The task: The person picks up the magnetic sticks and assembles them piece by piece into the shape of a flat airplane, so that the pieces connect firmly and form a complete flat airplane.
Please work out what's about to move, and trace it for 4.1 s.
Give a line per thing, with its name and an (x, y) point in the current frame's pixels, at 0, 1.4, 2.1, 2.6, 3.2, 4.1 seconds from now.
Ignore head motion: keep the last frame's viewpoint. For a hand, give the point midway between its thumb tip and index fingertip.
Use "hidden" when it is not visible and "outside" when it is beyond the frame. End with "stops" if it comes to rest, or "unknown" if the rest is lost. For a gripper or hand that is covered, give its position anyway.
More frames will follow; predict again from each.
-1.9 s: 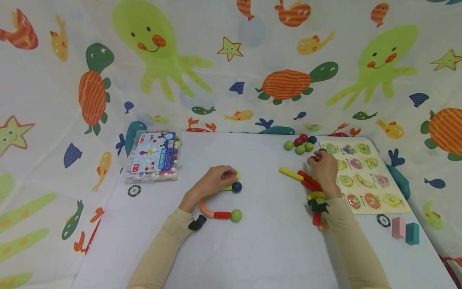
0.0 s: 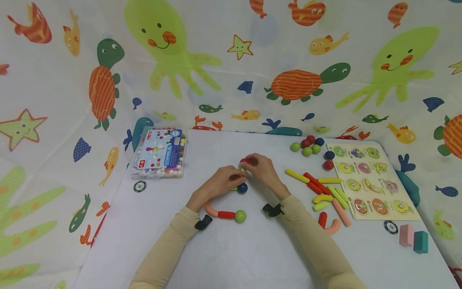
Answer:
right hand: (240, 162) (244, 162) (275, 157) (310, 162) (330, 193) (322, 199)

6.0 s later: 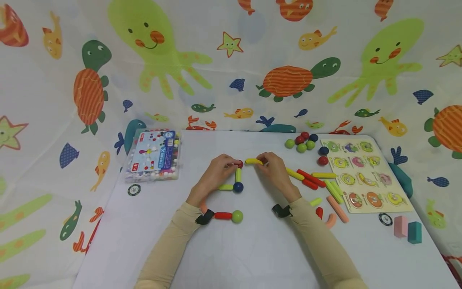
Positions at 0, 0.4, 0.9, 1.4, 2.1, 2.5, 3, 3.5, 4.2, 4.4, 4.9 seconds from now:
green magnetic ball: (301, 148) (301, 148) (301, 148) (301, 148) (303, 147) (303, 147) (298, 146) (272, 161) (262, 167) stops
left hand: (235, 166) (235, 167) (236, 165) (240, 160) (245, 159) (246, 160) (245, 161) (244, 160) (244, 160) (244, 160) (239, 154)
right hand: (253, 163) (251, 163) (250, 163) (261, 155) (297, 144) (299, 147) (295, 145) (268, 162) (258, 169) (259, 168) (273, 160)

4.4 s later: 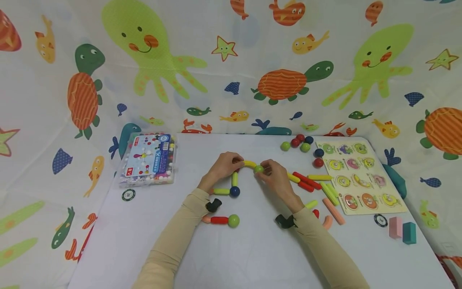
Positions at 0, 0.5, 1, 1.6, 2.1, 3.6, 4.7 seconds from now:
long yellow magnetic stick: (293, 177) (293, 177) (293, 177) (285, 174) (284, 172) (262, 187) (260, 185)
left hand: (240, 163) (235, 157) (225, 163) (230, 186) (232, 189) stops
right hand: (255, 171) (269, 162) (294, 163) (283, 173) (282, 172) (259, 183) (258, 180)

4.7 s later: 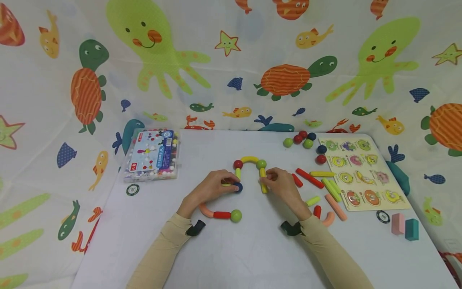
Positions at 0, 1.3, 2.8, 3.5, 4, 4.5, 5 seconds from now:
red magnetic ball: (320, 159) (321, 158) (272, 193) (269, 196) stops
left hand: (234, 188) (234, 188) (255, 181) (262, 184) (263, 183) (249, 177) (236, 185)
right hand: (260, 177) (318, 156) (267, 195) (264, 198) (263, 197) (263, 196) (291, 174)

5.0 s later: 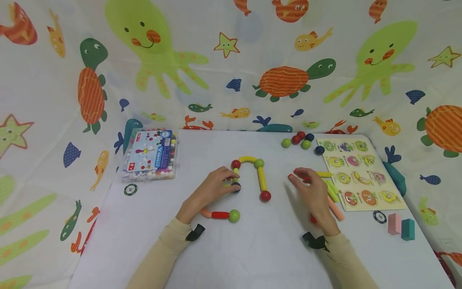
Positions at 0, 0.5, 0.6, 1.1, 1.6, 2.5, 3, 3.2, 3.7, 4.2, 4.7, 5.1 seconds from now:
red magnetic ball: (236, 164) (236, 164) (236, 164) (236, 164) (236, 164) (236, 164) (236, 164) (236, 164) (236, 164) (236, 164) (233, 161) (232, 148)
curved yellow magnetic stick: (248, 159) (248, 159) (248, 159) (248, 159) (248, 159) (248, 159) (248, 159) (248, 159) (248, 159) (248, 159) (244, 155) (243, 143)
green magnetic ball: (259, 163) (259, 163) (259, 163) (259, 163) (259, 163) (259, 163) (259, 163) (259, 163) (256, 160) (256, 158) (255, 157) (254, 144)
long yellow magnetic stick: (262, 179) (262, 179) (262, 179) (262, 179) (262, 179) (262, 179) (262, 179) (262, 179) (259, 175) (258, 173) (258, 171) (255, 158)
red magnetic ball: (265, 196) (265, 196) (265, 196) (265, 196) hidden hidden (266, 195) (264, 195) (261, 191) (261, 189) (260, 188) (256, 173)
short red magnetic stick: (292, 177) (294, 179) (293, 179) (283, 173) (250, 186) (248, 189) (249, 189) (249, 189) (249, 189) (249, 189) (248, 186) (245, 171)
magnetic stick assembly with blue ball and pink curve: (227, 188) (227, 187) (227, 187) (227, 187) (227, 187) (227, 187) (228, 189) (228, 189) (228, 188) (227, 186) (222, 185) (221, 169)
left hand: (235, 185) (234, 190) (234, 190) (234, 189) (233, 190) (235, 190) (240, 191) (239, 191) (239, 191) (231, 192) (217, 218) (216, 196)
right hand: (290, 175) (290, 179) (290, 179) (278, 174) (246, 189) (244, 190) (259, 198) (258, 199) (256, 194) (256, 192) (255, 190) (251, 175)

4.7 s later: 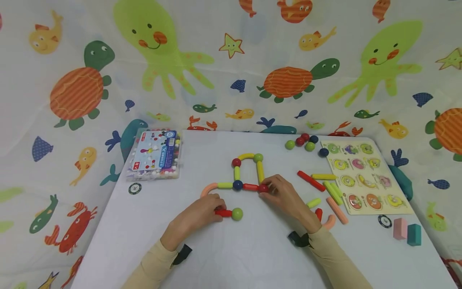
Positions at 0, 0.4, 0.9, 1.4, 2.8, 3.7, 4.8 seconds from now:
red magnetic ball: (236, 162) (235, 149) (233, 138) stops
curved yellow magnetic stick: (247, 156) (246, 144) (243, 133) stops
green magnetic ball: (258, 158) (257, 146) (254, 135) stops
long yellow magnetic stick: (261, 173) (258, 159) (255, 147) stops
red magnetic ball: (263, 189) (259, 174) (256, 161) stops
short red magnetic stick: (250, 187) (247, 172) (245, 159) stops
short light green magnetic stick: (314, 203) (314, 203) (314, 203) (314, 203) (312, 202) (298, 187) (235, 188)
magnetic stick assembly with blue ball and pink curve: (225, 185) (224, 169) (222, 156) stops
left hand: (220, 218) (219, 197) (218, 181) (221, 179) (226, 179) stops
right hand: (257, 191) (253, 176) (251, 162) (250, 159) (312, 194) (291, 190) (231, 187)

